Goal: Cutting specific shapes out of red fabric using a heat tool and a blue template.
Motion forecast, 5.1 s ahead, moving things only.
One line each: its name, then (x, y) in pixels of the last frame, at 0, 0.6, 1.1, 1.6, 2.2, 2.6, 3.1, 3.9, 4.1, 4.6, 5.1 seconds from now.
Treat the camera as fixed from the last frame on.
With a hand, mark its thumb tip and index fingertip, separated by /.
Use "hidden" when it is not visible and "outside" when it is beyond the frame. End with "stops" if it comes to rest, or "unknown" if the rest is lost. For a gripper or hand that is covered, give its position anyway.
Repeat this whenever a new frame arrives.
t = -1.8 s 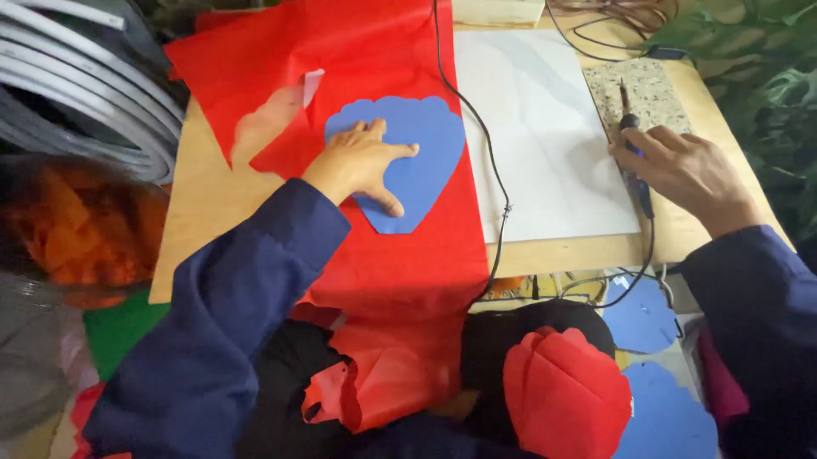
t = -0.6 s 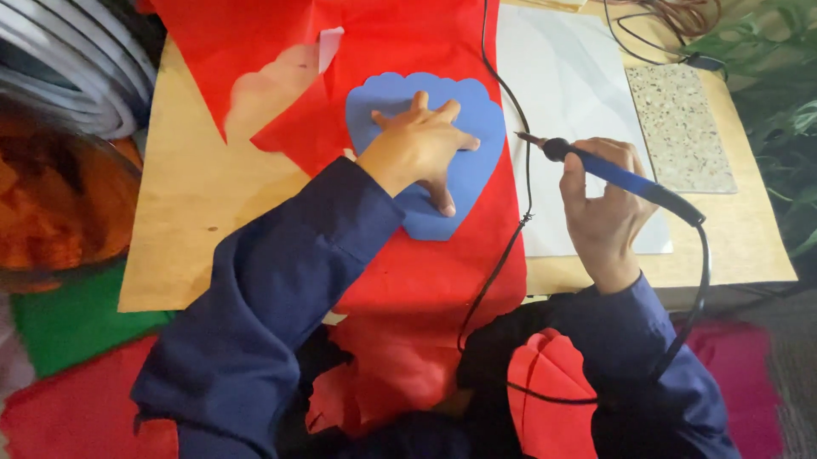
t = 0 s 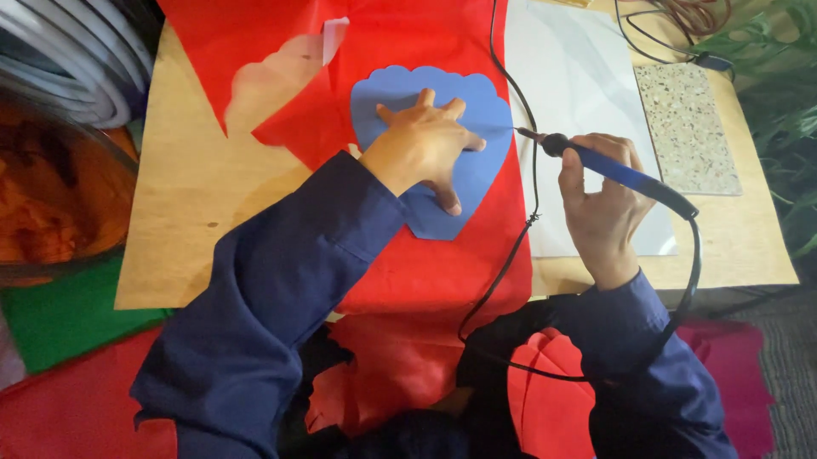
blue and black soldering iron: (606, 167) (590, 174) (564, 194) (555, 217) (529, 250) (516, 264) (507, 290) (499, 322) (494, 326) (490, 341) (485, 347)
right hand: (568, 147)/(579, 143) (553, 155)/(564, 149) (533, 173)/(545, 168) (527, 194)/(539, 190) (504, 226)/(516, 221) (488, 242)/(504, 235) (475, 261)/(493, 252) (465, 284)/(480, 281) (460, 294)/(475, 285) (456, 304)/(469, 295) (448, 313)/(464, 304)

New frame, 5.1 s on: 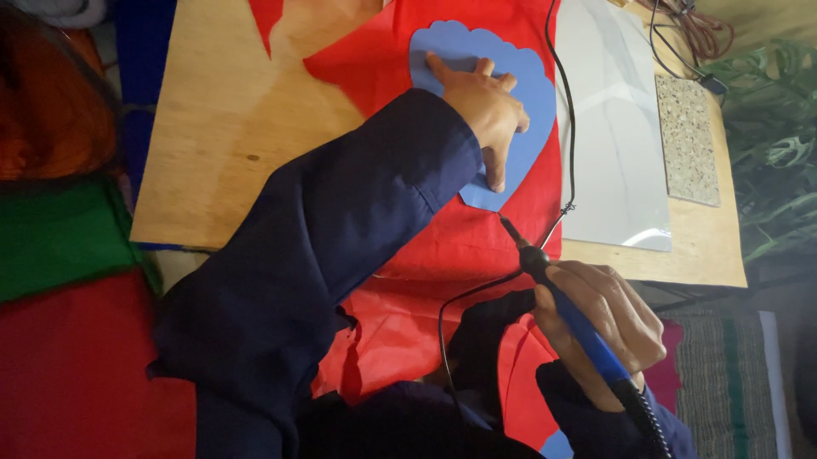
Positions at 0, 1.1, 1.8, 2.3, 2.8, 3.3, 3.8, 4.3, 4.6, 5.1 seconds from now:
blue and black soldering iron: (576, 319) (640, 180) (631, 184) (624, 216) (610, 237) (595, 267) (586, 299) (579, 315) (581, 324) (708, 282)
left hand: (494, 201)/(518, 135) (508, 190)/(520, 135) (503, 191)/(524, 133) (503, 189)/(521, 137) (501, 188)/(522, 134) (502, 190)/(522, 135) (498, 186)/(517, 140) (500, 188)/(516, 140) (499, 190)/(519, 138) (510, 161)/(512, 139)
right hand: (536, 283)/(551, 275) (618, 155)/(629, 151) (608, 160)/(616, 155) (596, 187)/(607, 186) (579, 205)/(593, 207) (569, 236)/(579, 234) (554, 264)/(567, 260) (542, 277)/(557, 273) (542, 285)/(555, 281) (696, 254)/(692, 241)

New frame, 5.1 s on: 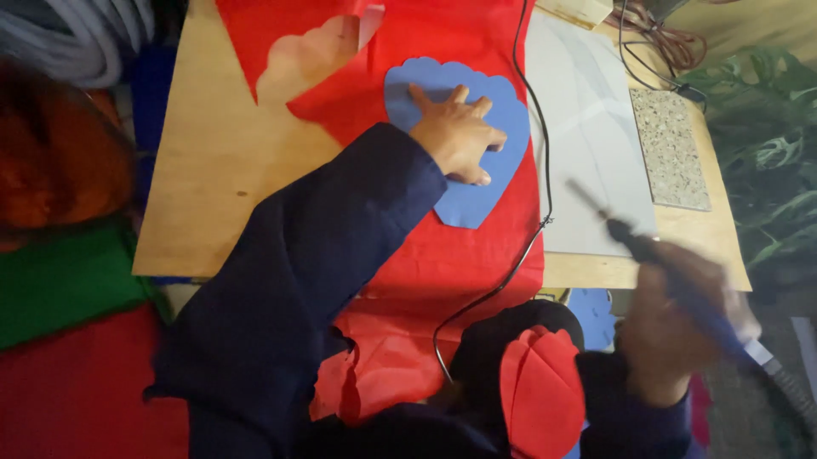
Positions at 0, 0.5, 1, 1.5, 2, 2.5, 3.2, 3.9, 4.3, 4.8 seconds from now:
blue and black soldering iron: (677, 283) (667, 117) (643, 112) (643, 111) (642, 119) (649, 123) (651, 135) (642, 152) (646, 155) (649, 159)
left hand: (486, 179)/(488, 158) (502, 163)/(512, 134) (505, 165)/(513, 136) (508, 164)/(515, 136) (507, 164)/(515, 136) (507, 164)/(517, 135) (505, 163)/(518, 133) (503, 160)/(514, 134) stops
right hand: (664, 256)/(657, 244) (638, 99)/(637, 98) (617, 98)/(612, 98) (615, 98)/(610, 98) (616, 105)/(613, 104) (622, 109)/(619, 110) (619, 119)/(620, 116) (610, 132)/(611, 133) (610, 135)/(612, 137) (613, 142)/(613, 141)

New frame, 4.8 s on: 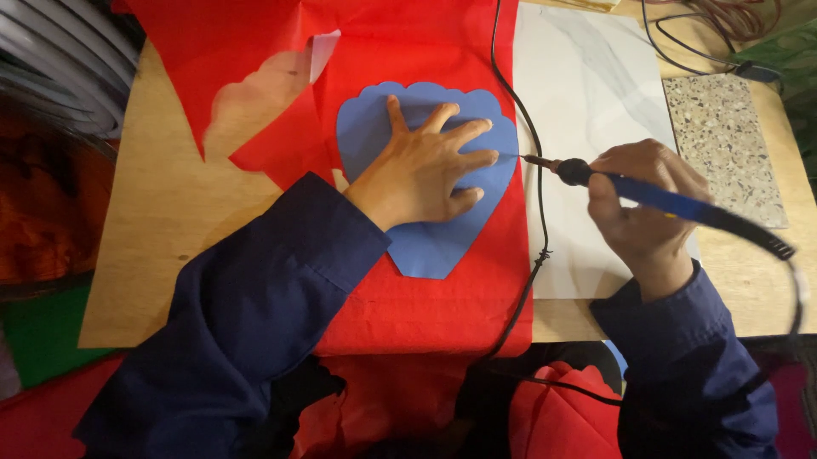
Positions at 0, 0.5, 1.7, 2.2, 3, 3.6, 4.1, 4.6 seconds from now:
blue and black soldering iron: (645, 193) (640, 135) (650, 144) (693, 100) (603, 56) (609, 54) (618, 53) (628, 58)
left hand: (473, 190)/(486, 165) (478, 195)/(489, 162) (479, 195)/(491, 162) (477, 195)/(490, 157) (478, 192)/(487, 143) stops
right hand: (594, 173)/(600, 168) (601, 119)/(597, 116) (610, 124)/(610, 126) (664, 77)/(657, 75) (563, 49)/(559, 61) (573, 49)/(566, 60) (581, 46)/(576, 55) (589, 48)/(583, 58)

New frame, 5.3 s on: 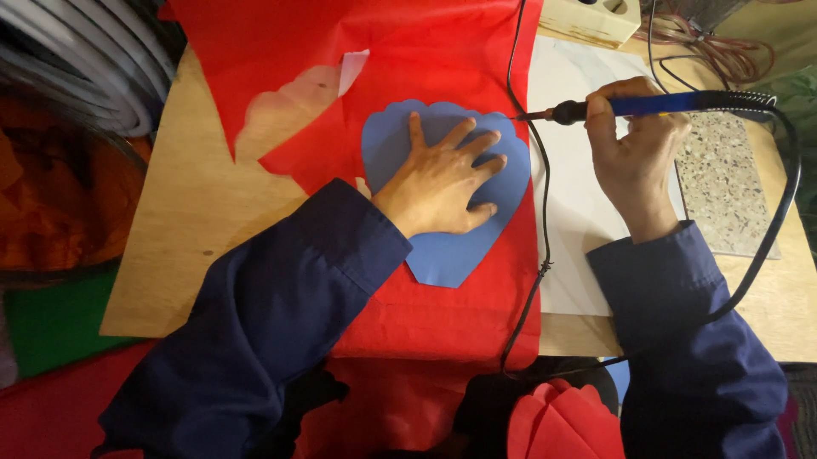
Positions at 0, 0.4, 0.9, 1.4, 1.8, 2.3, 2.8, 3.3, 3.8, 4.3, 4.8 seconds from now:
blue and black soldering iron: (636, 106) (636, 112) (635, 120) (639, 121) (639, 104) (611, 105) (618, 103) (630, 101) (634, 107) (640, 111) (651, 112)
right hand: (599, 95)/(599, 102) (598, 100)/(599, 104) (593, 108)/(596, 113) (598, 112)/(599, 115) (605, 90)/(601, 93) (575, 96)/(571, 95) (583, 94)/(575, 96) (593, 91)/(588, 97) (597, 94)/(595, 96) (600, 99)/(602, 106) (606, 104)/(607, 110)

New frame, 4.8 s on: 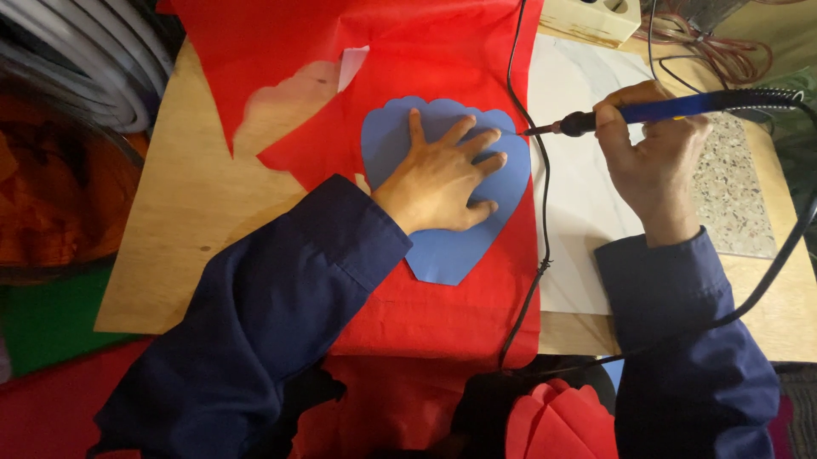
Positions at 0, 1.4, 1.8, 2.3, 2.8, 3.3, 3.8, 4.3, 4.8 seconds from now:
blue and black soldering iron: (651, 111) hidden (590, 56) (573, 42) (539, 28) (640, 17) (602, 86) (607, 76) (611, 66)
right hand: (606, 102)/(608, 109) outside/(737, 8) (514, 115)/(572, 72) (508, 101)/(563, 50) (479, 98)/(532, 35) (633, 31)/outside (570, 72)/(575, 67) outside (588, 50)/(581, 63)

